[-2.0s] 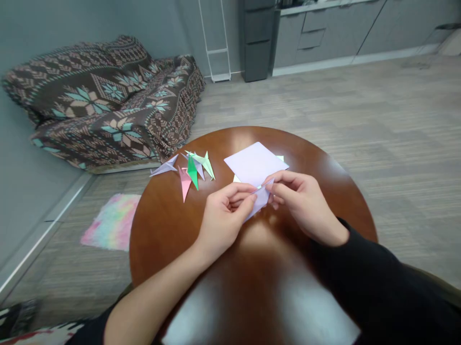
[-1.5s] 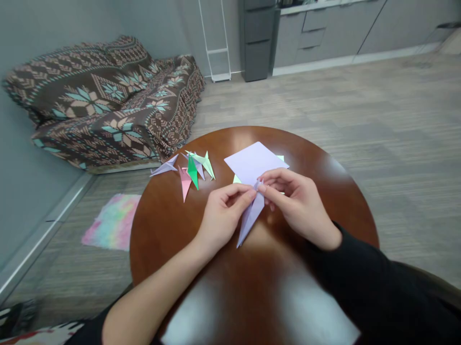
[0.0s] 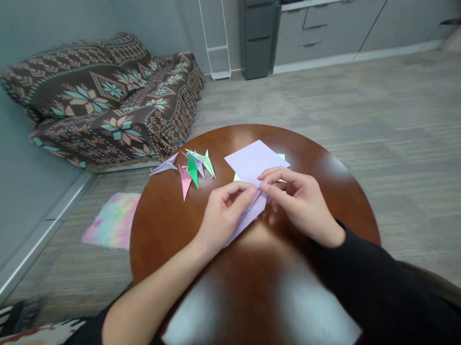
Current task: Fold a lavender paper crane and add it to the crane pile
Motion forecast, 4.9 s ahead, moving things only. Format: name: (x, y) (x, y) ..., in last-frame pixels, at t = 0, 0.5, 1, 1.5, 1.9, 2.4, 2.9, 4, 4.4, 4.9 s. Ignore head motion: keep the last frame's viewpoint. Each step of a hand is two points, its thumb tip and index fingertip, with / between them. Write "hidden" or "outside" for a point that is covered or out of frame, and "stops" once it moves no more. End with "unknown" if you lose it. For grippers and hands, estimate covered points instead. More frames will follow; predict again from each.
partly folded lavender paper crane: (254, 208) (255, 210) (255, 204) (255, 210) (255, 204) (256, 209) (260, 243) (259, 193) (260, 182) (256, 199)
left hand: (260, 191)/(262, 196) (266, 196)/(269, 196) (264, 193)/(264, 199) (266, 198)/(267, 202) (263, 192)/(266, 199) (262, 193)/(269, 199) (244, 182)/(248, 184) (259, 188)/(256, 192) (261, 193)/(260, 184) (253, 185)/(258, 188)
right hand: (259, 187)/(264, 192) (265, 180)/(266, 186) (259, 188)/(263, 188) (261, 188)/(267, 191) (277, 169)/(272, 185) (263, 189)/(266, 194) (260, 243)/(264, 231) (262, 192)/(260, 195) (272, 187)/(267, 194) (259, 191)/(253, 193)

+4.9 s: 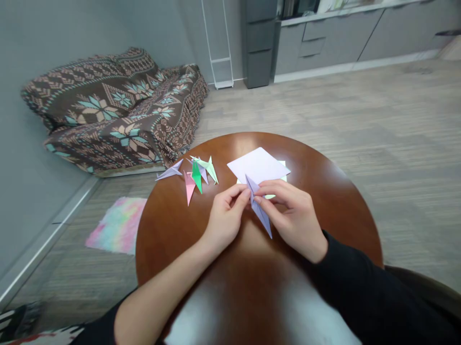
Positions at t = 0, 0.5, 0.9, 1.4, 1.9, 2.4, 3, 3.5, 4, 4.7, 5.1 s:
partly folded lavender paper crane: (259, 205) (261, 205) (255, 207) (255, 204) (256, 195) (253, 199) (253, 199) (255, 200) (254, 209) (255, 216) (253, 201)
left hand: (255, 192)/(260, 195) (260, 197)/(253, 194) (258, 195)/(257, 195) (257, 192)/(262, 195) (256, 201)/(260, 192) (260, 205)/(258, 192) (264, 205)/(259, 194) (266, 204)/(261, 200) (267, 204)/(260, 198) (265, 200)/(263, 201) (264, 202)/(260, 203)
right hand: (261, 197)/(255, 199) (264, 196)/(261, 197) (267, 189)/(267, 184) (263, 190)/(270, 198) (258, 199)/(264, 203) (257, 198)/(264, 205) (257, 198)/(263, 205) (261, 197)/(265, 202) (266, 191)/(267, 195) (263, 197)/(263, 190) (261, 198)/(264, 202)

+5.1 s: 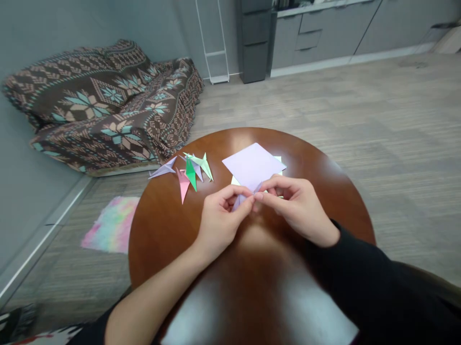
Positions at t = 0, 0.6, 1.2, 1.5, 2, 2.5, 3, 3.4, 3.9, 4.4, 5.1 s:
partly folded lavender paper crane: (246, 198) (244, 200) (247, 204) (245, 213) (246, 213) (245, 213) (247, 201) (251, 194) (251, 194) (250, 191) (251, 195)
left hand: (257, 199)/(254, 199) (255, 200)/(253, 200) (263, 201)/(257, 201) (260, 197)/(256, 200) (258, 195)/(256, 201) (259, 197)/(254, 200) (262, 201)/(256, 197) (265, 204)/(255, 189) (264, 206)/(261, 203) (261, 205)/(258, 200) (260, 204)/(248, 182)
right hand: (254, 195)/(257, 198) (252, 198)/(257, 199) (254, 197)/(261, 201) (254, 193)/(258, 198) (254, 195)/(258, 195) (252, 199)/(257, 198) (255, 193)/(259, 197) (260, 184)/(264, 189) (258, 184)/(265, 192) (251, 198)/(258, 202) (251, 198)/(264, 205)

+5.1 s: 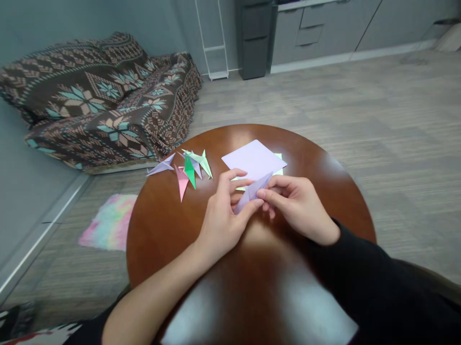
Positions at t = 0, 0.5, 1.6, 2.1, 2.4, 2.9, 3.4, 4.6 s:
partly folded lavender paper crane: (252, 193) (250, 195) (247, 196) (250, 197) (248, 192) (256, 199) (264, 198) (236, 222)
left hand: (260, 202)/(248, 179) (260, 201)/(250, 190) (262, 202)/(256, 191) (263, 205)/(255, 194) (259, 196)/(247, 177) (257, 197)/(253, 192) (259, 200)/(253, 196) (250, 187)/(235, 190)
right hand: (252, 196)/(265, 203) (253, 197)/(263, 201) (254, 197)/(263, 200) (276, 168)/(285, 176) (259, 185)/(262, 187) (263, 198)/(264, 205) (262, 200)/(265, 208) (240, 222)/(249, 212)

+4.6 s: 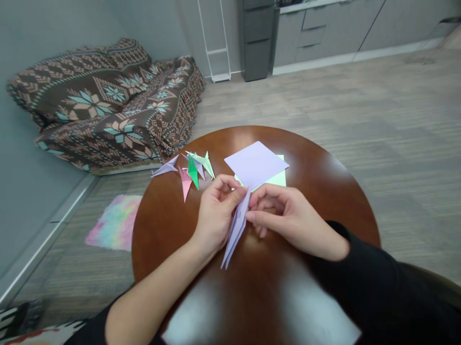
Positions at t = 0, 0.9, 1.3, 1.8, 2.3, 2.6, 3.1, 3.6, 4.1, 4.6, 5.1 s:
partly folded lavender paper crane: (238, 221) (256, 197) (253, 195) (261, 200) (257, 198) (260, 192) (258, 188) (260, 189) (258, 192) (257, 194) (251, 199)
left hand: (253, 187)/(238, 190) (260, 199)/(257, 198) (258, 199)/(254, 198) (258, 197)/(250, 200) (253, 193)/(241, 189) (252, 191)/(245, 187) (256, 199)/(233, 191) (253, 197)/(251, 194) (256, 194)/(242, 185) (253, 191)/(248, 189) (254, 189)/(248, 191)
right hand: (243, 222)/(252, 212) (261, 201)/(264, 205) (260, 200)/(261, 206) (259, 198)/(260, 207) (258, 198)/(254, 203) (261, 194)/(253, 193) (265, 195)/(257, 196) (263, 197)/(260, 205) (263, 194)/(268, 189) (261, 195)/(262, 192) (264, 187)/(268, 177)

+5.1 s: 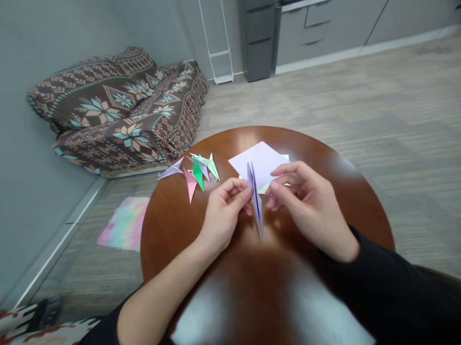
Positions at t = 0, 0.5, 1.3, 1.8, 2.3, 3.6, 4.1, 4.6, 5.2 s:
partly folded lavender paper crane: (256, 199) (256, 197) (257, 210) (254, 212) (254, 217) (258, 206) (257, 198) (262, 203) (263, 204)
left hand: (258, 190)/(252, 191) (254, 188)/(252, 185) (266, 199)/(264, 195) (268, 196)/(264, 197) (268, 201)/(266, 206) (271, 199)/(270, 204) (269, 200)/(253, 194) (266, 211)/(268, 216) (273, 217)/(267, 220)
right hand: (269, 187)/(272, 177) (260, 197)/(263, 196) (261, 197)/(264, 199) (262, 199)/(266, 187) (264, 195)/(273, 192) (264, 197)/(271, 199) (267, 203)/(267, 187) (271, 208)/(272, 209) (270, 210)/(276, 211)

